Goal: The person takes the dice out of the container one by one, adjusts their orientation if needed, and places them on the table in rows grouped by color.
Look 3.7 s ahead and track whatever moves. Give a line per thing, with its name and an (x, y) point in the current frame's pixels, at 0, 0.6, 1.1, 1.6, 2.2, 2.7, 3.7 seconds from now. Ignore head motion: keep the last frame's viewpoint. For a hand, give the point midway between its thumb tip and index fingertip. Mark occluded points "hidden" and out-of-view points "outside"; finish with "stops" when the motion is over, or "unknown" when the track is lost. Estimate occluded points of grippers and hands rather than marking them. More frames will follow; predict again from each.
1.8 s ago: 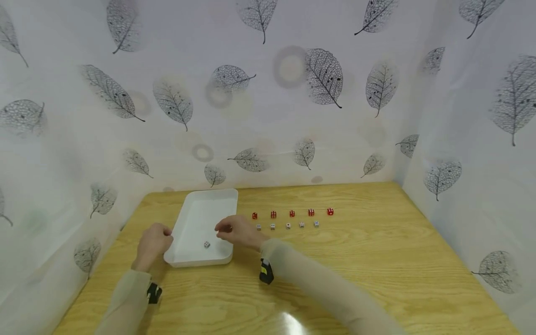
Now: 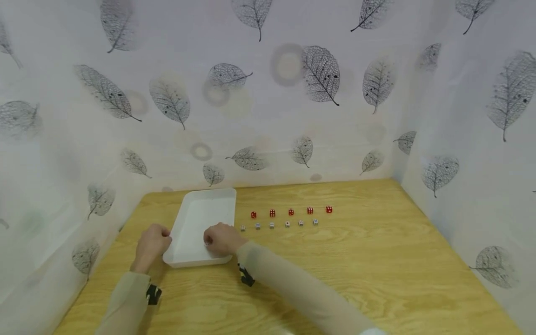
small white die: (210, 241) (216, 235) (242, 233) (256, 232) (279, 227) (297, 219) (329, 219)
right hand: (206, 246) (215, 239) (241, 237) (255, 235) (277, 231) (296, 222) (327, 221)

